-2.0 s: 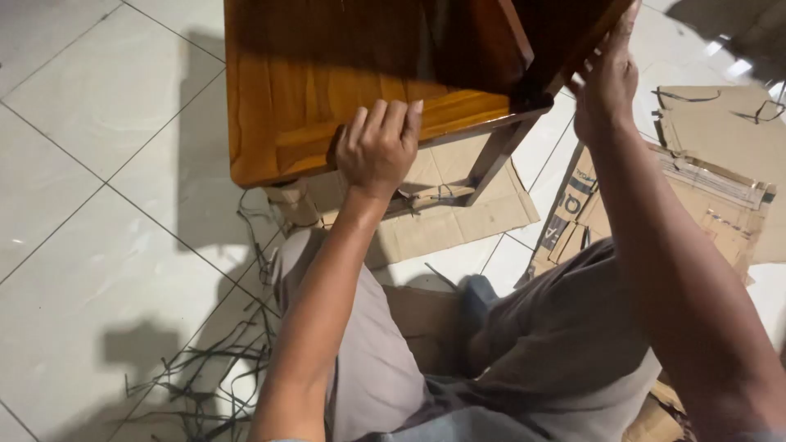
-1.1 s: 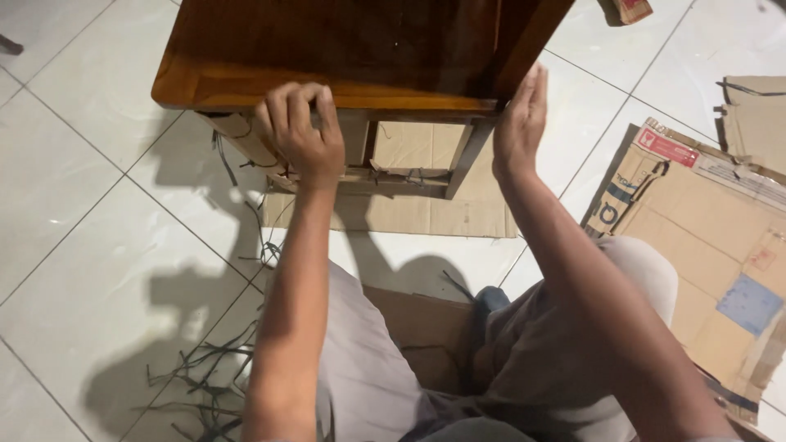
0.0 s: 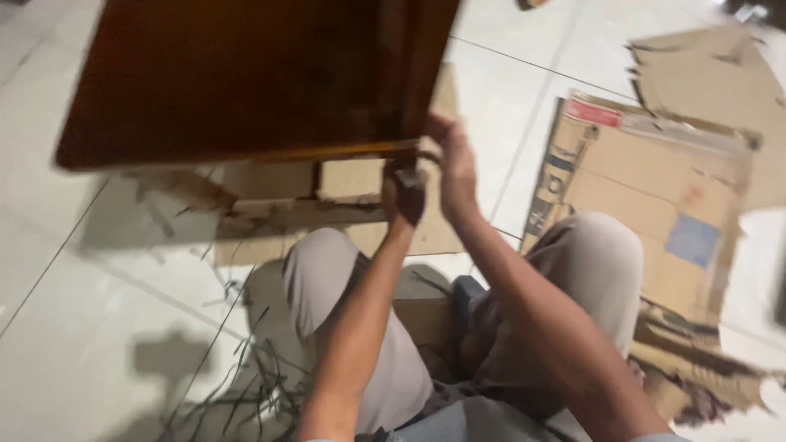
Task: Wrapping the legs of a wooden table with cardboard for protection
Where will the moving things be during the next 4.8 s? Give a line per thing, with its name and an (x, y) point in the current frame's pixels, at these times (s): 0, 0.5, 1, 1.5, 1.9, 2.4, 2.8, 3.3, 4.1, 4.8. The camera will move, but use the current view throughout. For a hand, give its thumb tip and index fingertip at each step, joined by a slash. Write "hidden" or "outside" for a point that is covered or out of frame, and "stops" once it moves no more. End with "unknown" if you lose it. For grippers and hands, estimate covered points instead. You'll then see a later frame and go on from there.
glossy brown wooden table: (264, 80) (462, 125) stops
flat printed QUATRO cardboard: (639, 209) (639, 209) (639, 209) (639, 209) (639, 209) (639, 209) (639, 209) (639, 209) (667, 257) (643, 269)
left hand: (419, 177)/(413, 154) (435, 194)/(392, 189) (525, 236)/(519, 232) (523, 260)/(515, 252) (504, 265)/(499, 254) (535, 284)/(530, 270) (536, 287)/(532, 270) (530, 297)/(515, 280) (547, 307)/(526, 306) (550, 294)/(535, 284)
right hand: (461, 126)/(432, 113) (491, 172)/(474, 171) (548, 211)/(534, 209) (529, 214)/(521, 208) (537, 219)/(533, 209) (613, 227)/(612, 214) (616, 249)/(616, 237) (563, 294)/(565, 288) (555, 306)/(558, 302) (533, 335)/(544, 330)

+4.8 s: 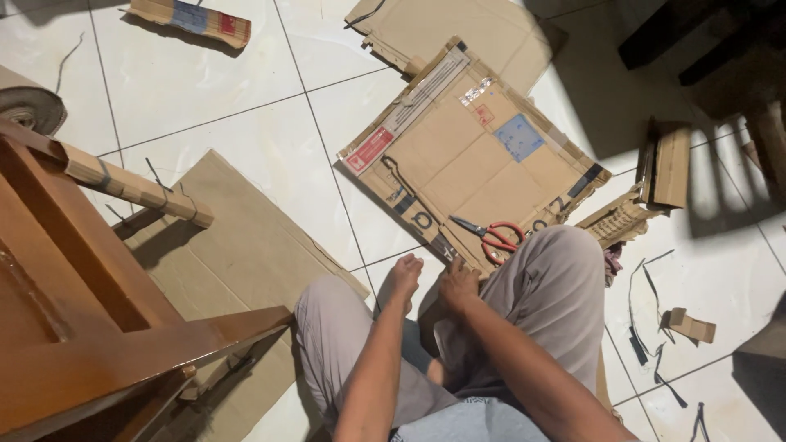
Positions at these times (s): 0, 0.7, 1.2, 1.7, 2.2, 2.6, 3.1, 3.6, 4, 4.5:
flat printed QUATRO cardboard: (473, 166) (440, 195) (444, 181) (427, 166) (406, 144) stops
curled cardboard piece with torn edge: (617, 221) (617, 221) (617, 221) (617, 221) (646, 211) (678, 201) (650, 268) (510, 266) (358, 355) outside
left hand: (422, 260)/(411, 255) (397, 276)/(399, 275) (402, 262)/(397, 261) (401, 255)/(395, 250) (423, 253)/(423, 242) (442, 254)/(443, 247) (447, 247)/(454, 251) (459, 274)/(416, 238) (409, 264)/(377, 238) (302, 303)/(243, 296)
right hand: (448, 283)/(453, 270) (442, 314)/(445, 318) (433, 307)/(433, 278) (483, 267)/(489, 257) (538, 241)/(545, 230) (541, 239)/(540, 227) (457, 287)/(456, 292) (434, 279)/(437, 264) (405, 271)/(399, 265) (301, 298)/(293, 279)

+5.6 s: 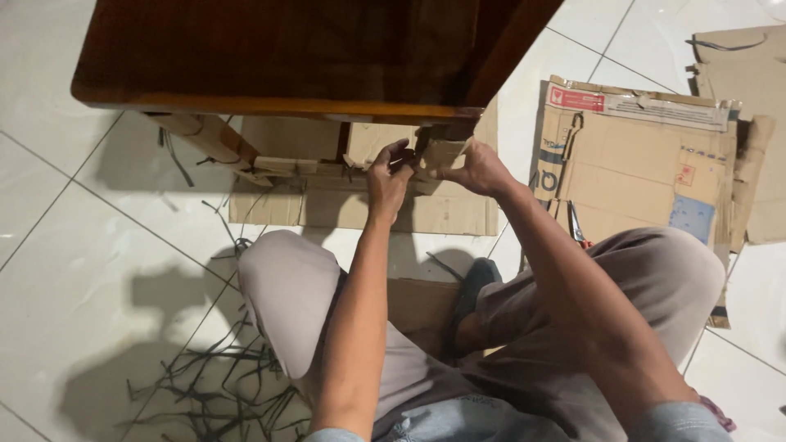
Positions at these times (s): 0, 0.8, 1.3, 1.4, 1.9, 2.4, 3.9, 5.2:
red-handled scissors: (577, 233) (577, 233) (577, 233) (577, 233) (577, 233) (578, 233) (533, 229) (505, 283)
curled cardboard piece with torn edge: (442, 155) (438, 155) (442, 153) (442, 154) (452, 155) (471, 149) (502, 201) (486, 168)
left hand: (413, 165)/(405, 141) (421, 177)/(418, 149) (418, 178)/(424, 155) (420, 176)/(421, 150) (446, 192)/(428, 182) (468, 198)/(469, 201) (474, 200)/(467, 188) (471, 172)/(454, 175)
right hand: (432, 178)/(440, 156) (432, 177)/(435, 160) (428, 176)/(440, 156) (431, 178)/(442, 153) (464, 184)/(473, 154) (570, 239)/(585, 241) (521, 236)/(529, 222) (505, 299)/(496, 278)

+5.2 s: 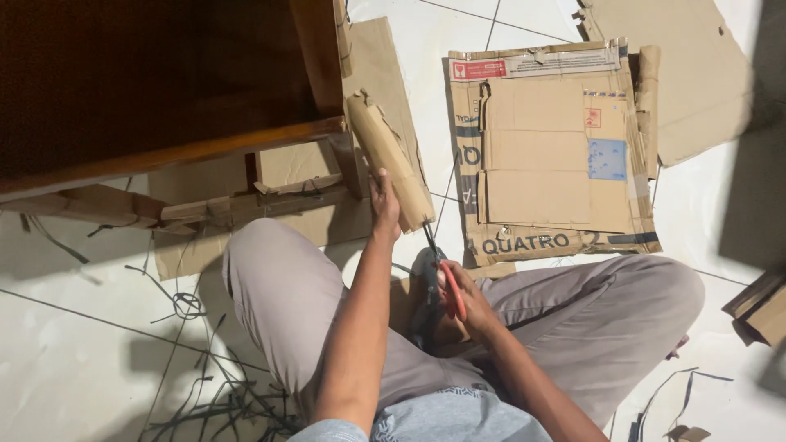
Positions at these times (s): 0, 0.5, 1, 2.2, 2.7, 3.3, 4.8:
red-handled scissors: (443, 268) (442, 259) (442, 256) (449, 249) (460, 241) (456, 245) (458, 230)
curled cardboard piece with torn edge: (391, 162) (407, 162) (408, 164) (422, 166) (442, 174) (437, 182) (442, 181)
left hand: (384, 167)/(374, 173) (402, 173)/(390, 173) (399, 173)/(389, 166) (416, 183)/(402, 166) (437, 239)/(440, 201) (435, 231)/(444, 213) (438, 230)/(451, 210)
right hand: (445, 283)/(435, 264) (449, 275)/(437, 261) (440, 264)/(436, 258) (442, 247)/(433, 265) (454, 234)/(444, 264) (446, 236)/(440, 265) (444, 218)/(438, 239)

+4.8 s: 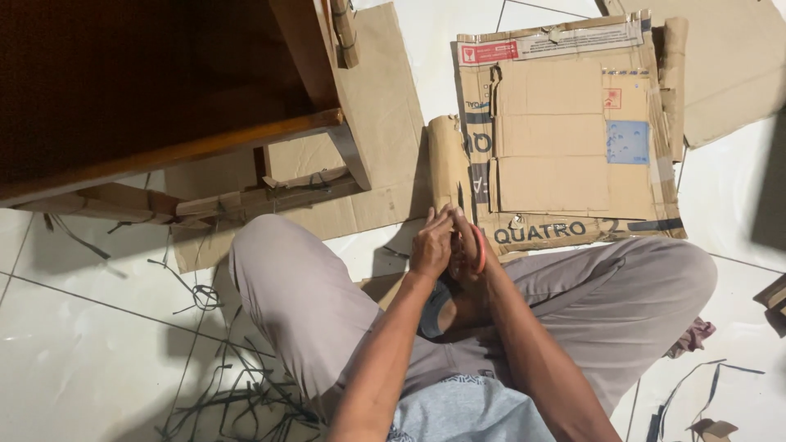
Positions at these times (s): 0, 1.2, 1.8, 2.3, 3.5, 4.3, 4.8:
curled cardboard piece with torn edge: (451, 176) (452, 179) (466, 185) (474, 187) (441, 187) stops
left hand: (447, 226)/(461, 206) (441, 227)/(453, 211) (456, 236)/(468, 221) (459, 239)/(472, 228) (439, 199)/(436, 203) (429, 193)/(427, 193) (422, 198)/(421, 198)
right hand: (454, 213)/(448, 235) (451, 226)/(445, 250) (465, 207)/(451, 221) (472, 198)/(464, 216) (451, 222)/(436, 241) (448, 222)/(443, 244) (451, 218)/(448, 243)

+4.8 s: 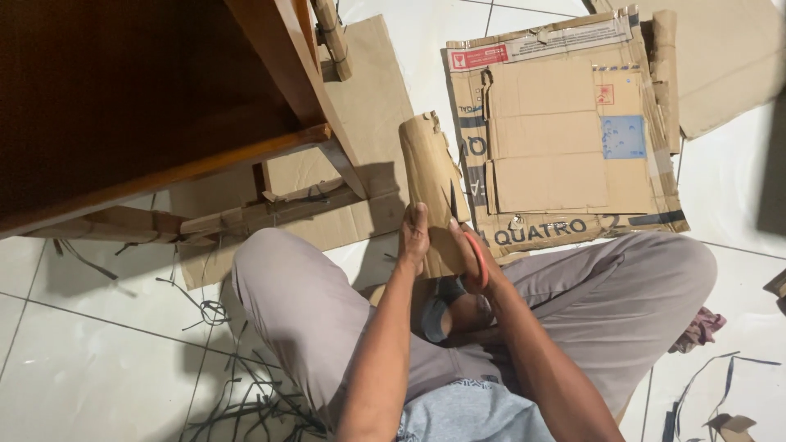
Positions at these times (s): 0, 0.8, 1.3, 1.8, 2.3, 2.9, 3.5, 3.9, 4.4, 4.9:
red-handled scissors: (463, 231) (466, 225) (472, 222) (467, 227) (481, 237) (484, 224) (483, 220) (482, 219) (492, 216) (503, 212)
curled cardboard piece with torn edge: (435, 193) (445, 195) (446, 196) (442, 192) (424, 183) (454, 199) (460, 203) (459, 205) (467, 211) (475, 218)
left hand: (420, 203)/(419, 203) (436, 201)/(433, 195) (443, 207)/(446, 205) (434, 203)/(425, 195) (416, 202)/(413, 189) (442, 210)/(438, 190) (449, 210)/(445, 198) (457, 208)/(452, 200) (461, 215)/(455, 209) (479, 223)/(460, 213)
right hand: (448, 222)/(448, 246) (456, 216)/(447, 250) (457, 202)/(452, 246) (454, 223)/(447, 238) (482, 229)/(475, 255) (482, 211)/(469, 242) (478, 208)/(464, 231) (473, 209)/(461, 230) (484, 204)/(468, 223) (494, 197)/(477, 221)

